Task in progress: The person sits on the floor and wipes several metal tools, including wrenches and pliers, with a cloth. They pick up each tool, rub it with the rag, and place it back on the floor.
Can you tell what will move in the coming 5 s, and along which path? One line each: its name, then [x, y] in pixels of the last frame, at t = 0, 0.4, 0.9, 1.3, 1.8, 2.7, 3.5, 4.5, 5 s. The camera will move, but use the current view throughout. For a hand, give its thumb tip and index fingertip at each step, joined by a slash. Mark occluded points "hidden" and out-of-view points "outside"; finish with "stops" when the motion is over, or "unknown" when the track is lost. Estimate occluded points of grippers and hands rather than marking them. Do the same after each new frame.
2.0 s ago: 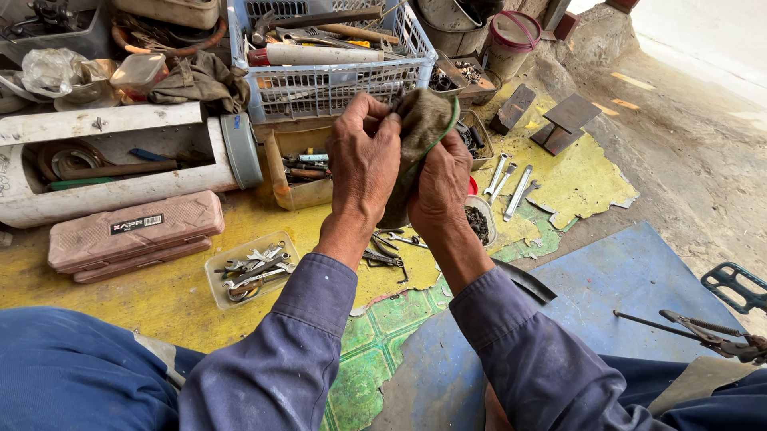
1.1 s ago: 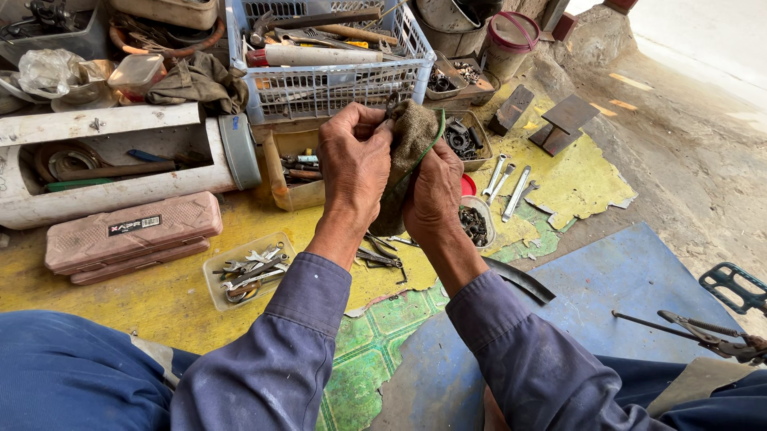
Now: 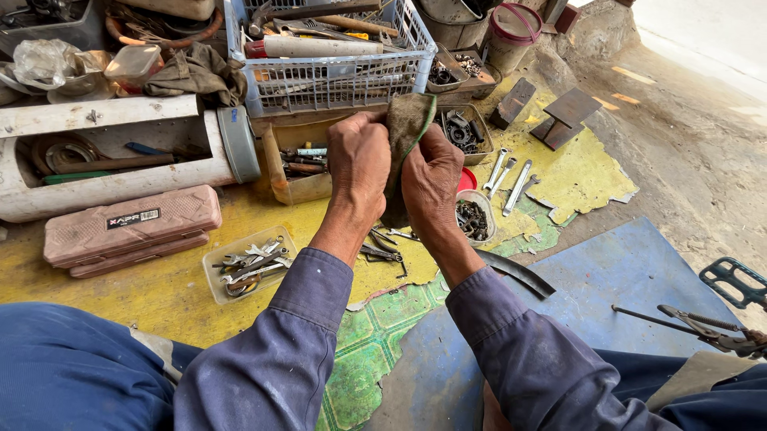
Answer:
dirty olive-green rag: [406, 134] [398, 131] [383, 150] [394, 143] [369, 182] [367, 196] [374, 196] [435, 191] [446, 190]
dark steel wrench: hidden hidden [368, 109] [357, 115] [342, 123] [342, 132] hidden hidden hidden
left hand: [378, 131]/[394, 136] [368, 108]/[380, 140] [359, 101]/[372, 109] [385, 106]/[388, 121] [322, 89]/[349, 97] [321, 101]/[352, 113] [216, 238]/[233, 241] [246, 285]/[240, 293] [242, 289]/[234, 291]
right hand: [405, 125]/[396, 131] [397, 137]/[394, 133] [368, 149]/[369, 137] [389, 142]/[383, 143] [370, 149]/[368, 147] [359, 168]/[354, 164] [390, 165]/[384, 165] [462, 155]/[457, 161] [476, 153]/[468, 153]

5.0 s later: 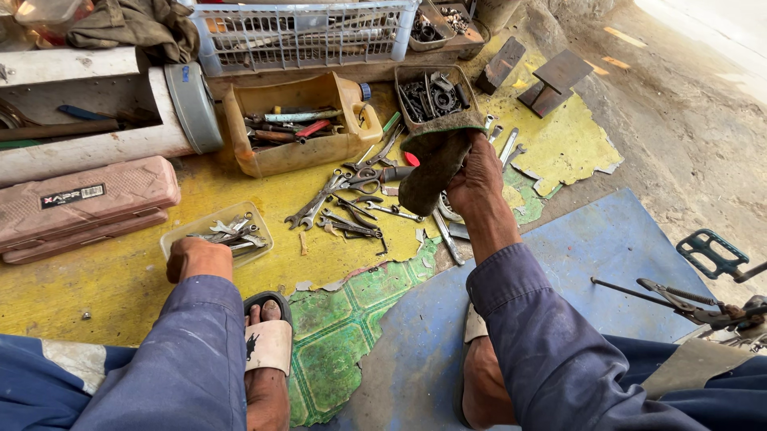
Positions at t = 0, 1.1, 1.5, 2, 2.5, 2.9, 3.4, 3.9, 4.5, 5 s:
dirty olive-green rag: [434, 165] [447, 156] [449, 159] [462, 167] [461, 167] [468, 167] [463, 161] [452, 157] [445, 157] [491, 84]
steel combination wrench: [349, 225] [349, 225] [349, 225] [349, 225] [349, 225] [349, 225] [349, 225] [343, 220] [426, 152] [479, 101]
left hand: [211, 268]/[201, 269] [351, 247]/[355, 248] [365, 266]/[371, 265] [366, 274]/[365, 257] [378, 257]/[370, 247] [407, 114]/[407, 121] [350, 227]/[351, 215] [324, 241]/[331, 228] [429, 134]/[430, 139] [475, 101]/[478, 132]
right hand: [469, 125]/[459, 124] [487, 121]/[474, 125] [488, 126]/[475, 130] [499, 136]/[491, 139] [496, 140]/[488, 141] [506, 139]/[499, 141] [501, 135]/[488, 134] [489, 131]/[466, 132] [469, 125]/[450, 126] [521, 49]/[508, 49]

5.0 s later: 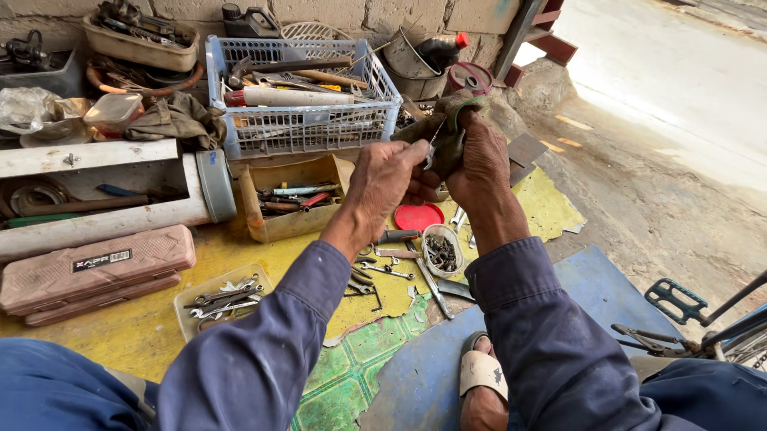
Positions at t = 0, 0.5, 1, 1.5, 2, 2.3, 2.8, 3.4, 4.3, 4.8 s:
dirty olive-green rag: [446, 134] [418, 147] [470, 139] [455, 126] [498, 127] [498, 137] [469, 124] [439, 124] [374, 155] [386, 197]
steel combination wrench: [433, 146] [434, 119] [450, 151] [435, 135] [471, 143] [479, 149] [448, 142] [445, 120] [342, 118] [356, 125]
left hand: [429, 146]/[435, 168] [405, 137]/[401, 149] [440, 155]/[434, 170] [425, 133]/[426, 148] [447, 160]/[446, 178] [456, 165]/[445, 179] [437, 159]/[429, 174] [428, 147]/[421, 164] [347, 116]/[345, 148] [350, 107]/[367, 120]
right hand: [464, 109]/[456, 109] [424, 133]/[418, 133] [484, 109]/[479, 112] [462, 114]/[446, 117] [517, 112]/[507, 102] [518, 110]/[516, 109] [482, 100]/[472, 106] [449, 108]/[438, 109] [362, 162]/[360, 160] [387, 142]/[363, 147]

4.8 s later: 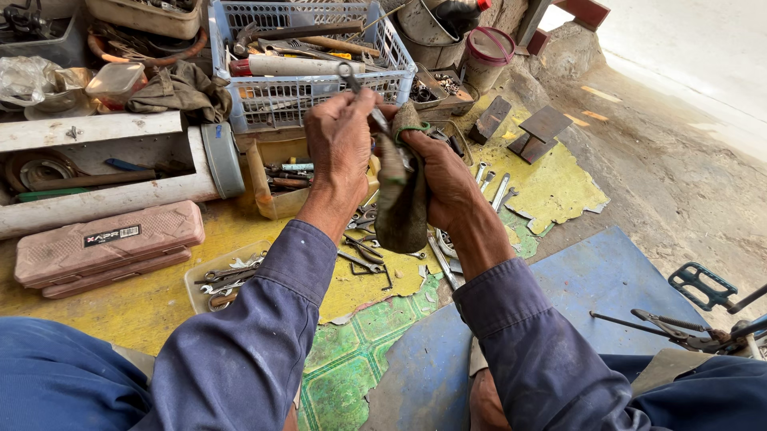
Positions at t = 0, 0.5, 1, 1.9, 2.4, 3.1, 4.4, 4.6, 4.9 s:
dirty olive-green rag: [401, 186] [399, 161] [399, 154] [369, 169] [394, 180] [388, 174] [428, 141] [446, 138] [448, 142]
steel combination wrench: [373, 109] [346, 105] [373, 111] [340, 101] [349, 126] [377, 123] hidden hidden hidden
left hand: [367, 92]/[383, 105] [355, 98]/[366, 126] [390, 117]/[378, 141] [360, 91]/[365, 105] [349, 81]/[362, 101] [376, 116]/[392, 127] [412, 135]/[409, 151] [431, 162]/[417, 162] [445, 171]/[432, 181]
right hand: [405, 128]/[379, 134] [434, 115]/[409, 114] [436, 125]/[422, 126] [407, 143]/[366, 151] [405, 158]/[369, 145] [379, 148]/[372, 152] [443, 126]/[436, 131] [462, 124]/[449, 129] [474, 119]/[465, 135]

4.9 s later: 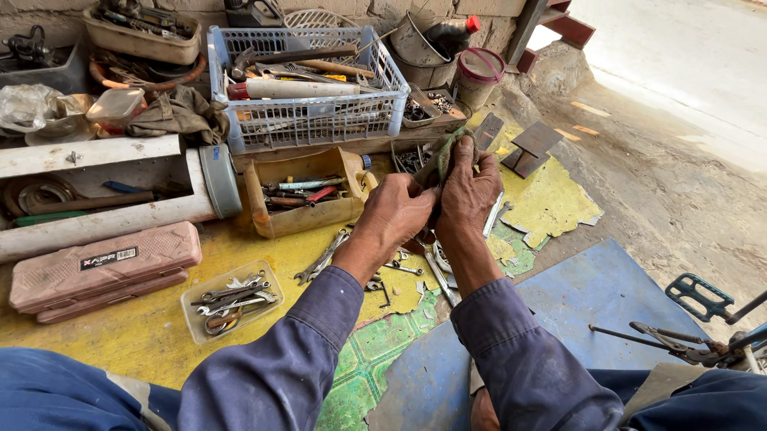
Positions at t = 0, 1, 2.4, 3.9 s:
dirty olive-green rag: [441, 162] [419, 143] [402, 179] [428, 158]
steel combination wrench: hidden [402, 184] hidden [409, 140]
left hand: [438, 191]/[426, 201] [416, 159]/[412, 171] [397, 132]/[388, 149] [407, 150]/[409, 157]
right hand: [465, 140]/[457, 155] [456, 126]/[424, 137] [411, 141]/[395, 154] [442, 141]/[441, 122]

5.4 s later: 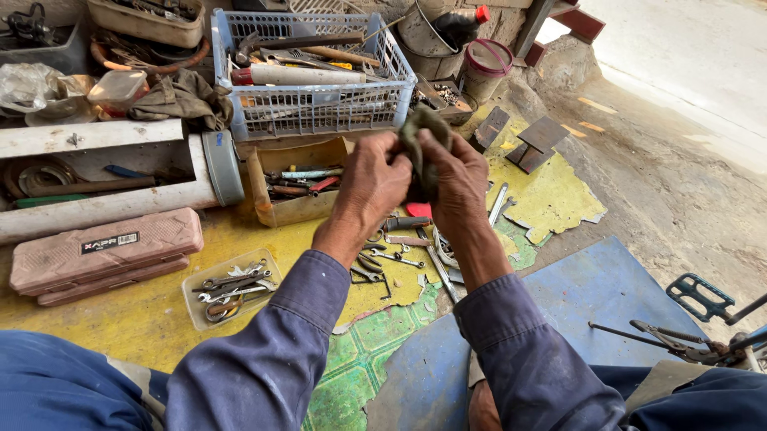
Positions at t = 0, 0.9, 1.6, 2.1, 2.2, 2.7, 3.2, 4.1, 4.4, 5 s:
dirty olive-green rag: [421, 146] [432, 147] [424, 137] [402, 144] [396, 147] [382, 212] [364, 224] [366, 235] [368, 237] [388, 223]
steel combination wrench: hidden [409, 180] [410, 131] [403, 143] [384, 178] [363, 167] [327, 183] [253, 275] [229, 283] [228, 275]
left hand: [406, 153]/[412, 156] [413, 165]/[417, 180] [399, 136]/[403, 149] [392, 153]/[391, 159] [386, 152]/[383, 161] [365, 168]/[363, 179] [335, 184]/[332, 185] [237, 283]/[225, 290] [232, 300]/[217, 304] [205, 291]/[218, 291]
right hand: [428, 136]/[423, 128] [447, 129]/[438, 127] [449, 119]/[418, 129] [410, 139]/[402, 143] [400, 145]/[394, 149] [370, 191]/[369, 198] [359, 206]/[357, 210] [365, 218]/[360, 224] [367, 219]/[363, 224] [394, 201]/[384, 207]

